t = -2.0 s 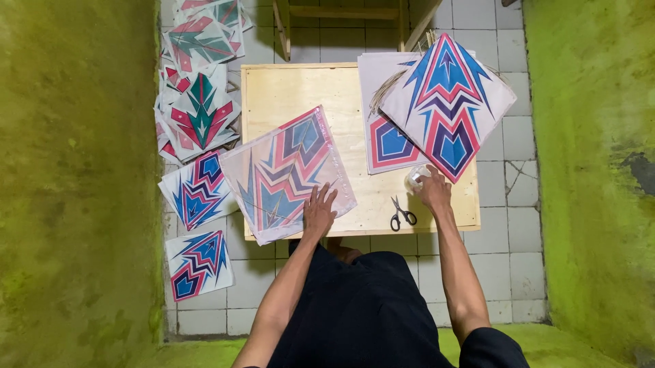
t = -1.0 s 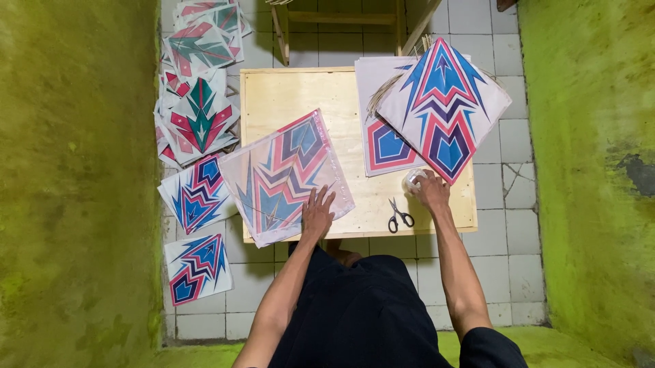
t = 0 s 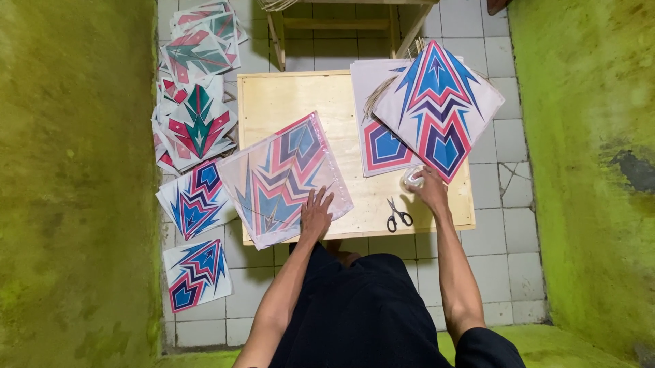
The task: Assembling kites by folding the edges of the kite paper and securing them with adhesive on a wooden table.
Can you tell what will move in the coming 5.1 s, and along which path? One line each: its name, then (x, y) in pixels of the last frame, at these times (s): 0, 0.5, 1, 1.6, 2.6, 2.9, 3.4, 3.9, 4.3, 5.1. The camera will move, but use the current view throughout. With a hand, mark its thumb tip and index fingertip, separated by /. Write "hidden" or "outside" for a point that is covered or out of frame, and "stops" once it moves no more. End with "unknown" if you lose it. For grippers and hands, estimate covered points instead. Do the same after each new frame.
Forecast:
right hand: (408, 188)/(413, 180) (385, 199)/(381, 188) (357, 214)/(348, 204) (360, 214)/(344, 207) (359, 214)/(345, 199) (363, 215)/(346, 205) (364, 220)/(349, 213) (370, 216)/(352, 208) (370, 215)/(359, 206) (361, 210)/(354, 209)

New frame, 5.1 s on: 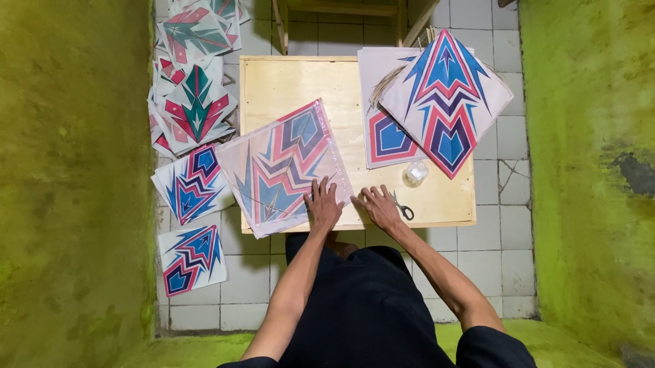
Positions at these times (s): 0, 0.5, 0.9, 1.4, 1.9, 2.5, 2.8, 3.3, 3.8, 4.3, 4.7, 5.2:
left hand: (343, 203)/(335, 186) (344, 203)/(335, 186) (343, 203)/(335, 186) (342, 202)/(334, 186) (322, 169)/(321, 165) (288, 171)/(284, 165) (285, 173)/(282, 172) (291, 158)/(289, 149) (300, 139)/(308, 118) stops
right hand: (364, 202)/(357, 201) (371, 202)/(357, 197) (366, 205)/(351, 202) (366, 200)/(355, 189) (352, 159)/(344, 147) (354, 165)/(349, 146) (371, 196)/(366, 177) (367, 172)/(356, 156) (334, 121)/(320, 102) (337, 116)/(322, 99) (330, 109)/(316, 98) (332, 104)/(331, 95)

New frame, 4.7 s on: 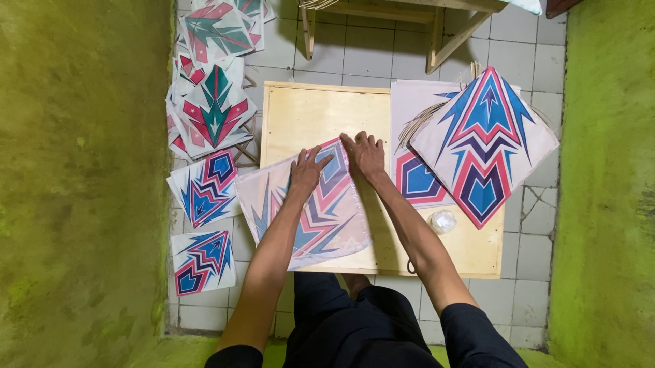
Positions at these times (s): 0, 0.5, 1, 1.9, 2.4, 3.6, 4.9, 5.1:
translucent paper kite with blue and pink pattern: (303, 203) (303, 203) (303, 203) (303, 203) (302, 207) (307, 217) (314, 211) (314, 205)
left hand: (318, 175)/(332, 157) (318, 175)/(331, 158) (315, 187)/(322, 169) (252, 237)/(232, 227) (248, 228)/(233, 221) (255, 235)/(252, 237) (271, 247)/(269, 247) (273, 247)/(271, 248)
right hand: (355, 149)/(342, 136) (359, 146)/(358, 136) (383, 167)/(374, 161) (392, 257)/(390, 245) (387, 261)/(386, 247) (381, 257)/(397, 234) (387, 227)/(412, 200) (387, 218)/(413, 192)

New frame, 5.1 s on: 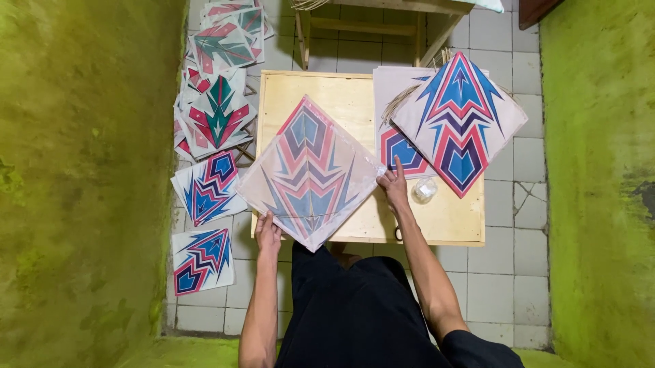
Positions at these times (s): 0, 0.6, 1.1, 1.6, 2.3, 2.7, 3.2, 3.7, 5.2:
left hand: (270, 211)/(268, 213) (272, 207)/(271, 210) (276, 218)/(274, 221) (275, 219)/(270, 219) (261, 211)/(253, 209) (264, 207)/(251, 196) (349, 207)/(363, 179) (347, 213)/(371, 183) (350, 216)/(371, 186)
right hand: (375, 178)/(398, 155) (368, 175)/(392, 152) (365, 181)/(388, 154) (364, 186)/(389, 157) (364, 194)/(386, 166) (364, 202)/(384, 172) (365, 203)/(379, 172) (371, 205)/(386, 178) (374, 206)/(380, 179)

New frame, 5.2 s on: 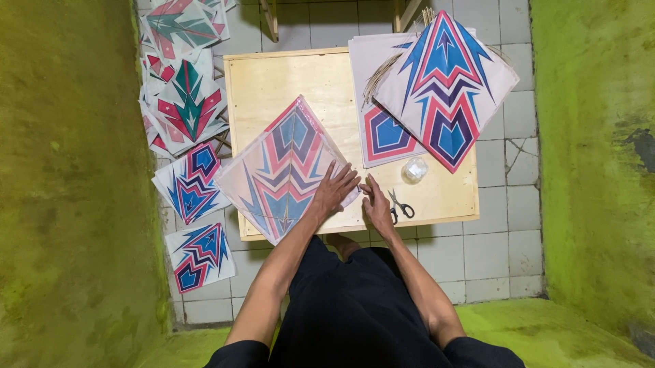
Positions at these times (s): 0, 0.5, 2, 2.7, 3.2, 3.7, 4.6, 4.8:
left hand: (340, 214)/(360, 180) (338, 173)/(336, 165) (333, 145)/(328, 150) (327, 146)/(325, 149) (323, 147)/(322, 148) (323, 151)/(316, 147) (318, 129)/(309, 111) (316, 129)/(307, 109)
right hand: (364, 201)/(368, 173) (357, 195)/(367, 168) (357, 193)/(361, 174) (355, 193)/(357, 176) stops

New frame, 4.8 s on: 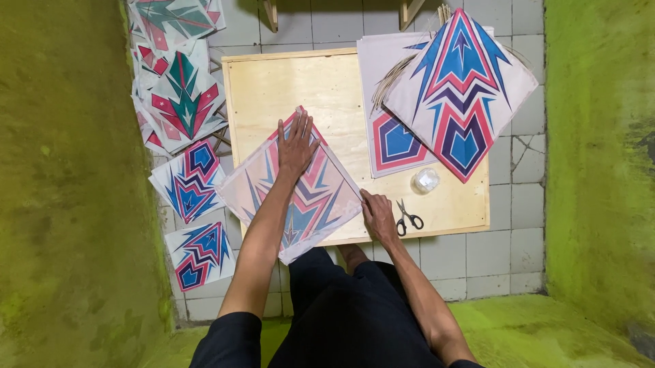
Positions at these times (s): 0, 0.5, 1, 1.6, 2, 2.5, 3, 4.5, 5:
left hand: (321, 139)/(312, 117) (320, 140)/(310, 119) (332, 147)/(326, 126) (334, 150)/(325, 128) (336, 152)/(330, 129) (337, 153)/(330, 130) (336, 154)/(329, 132) (351, 204)/(352, 182) (349, 205)/(351, 182)
right hand: (362, 205)/(360, 191) (358, 205)/(355, 189) (347, 204)/(349, 181) (340, 208)/(343, 185) (340, 210)/(343, 186) (339, 211)/(341, 187) (338, 212)/(340, 188) (350, 232)/(351, 208) (354, 240)/(353, 216)

